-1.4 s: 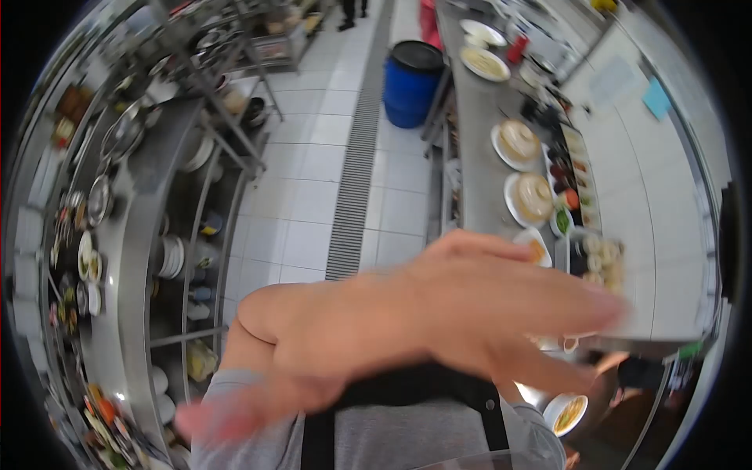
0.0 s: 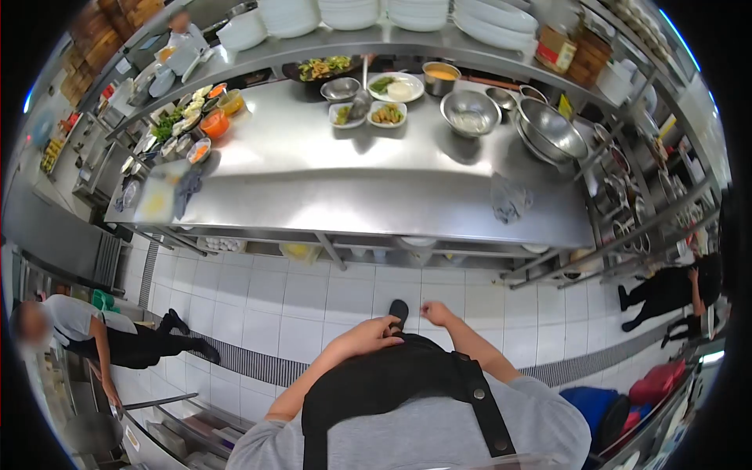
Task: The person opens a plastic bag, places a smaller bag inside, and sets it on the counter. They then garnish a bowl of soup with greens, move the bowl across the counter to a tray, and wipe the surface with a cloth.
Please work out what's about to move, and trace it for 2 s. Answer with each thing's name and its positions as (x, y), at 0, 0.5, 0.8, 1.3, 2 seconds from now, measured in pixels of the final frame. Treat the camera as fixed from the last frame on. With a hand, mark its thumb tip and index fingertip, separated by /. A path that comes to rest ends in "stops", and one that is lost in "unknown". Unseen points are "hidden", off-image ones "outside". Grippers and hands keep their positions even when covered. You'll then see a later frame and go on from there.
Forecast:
left hand: (400, 341)/(399, 319) (338, 315)/(329, 313) (328, 354)/(322, 352) (343, 286)/(335, 297) (336, 294)/(334, 304)
right hand: (422, 314)/(423, 311) (473, 304)/(474, 304) (444, 290)/(446, 290) (447, 294)/(451, 295) (448, 310)/(452, 311)

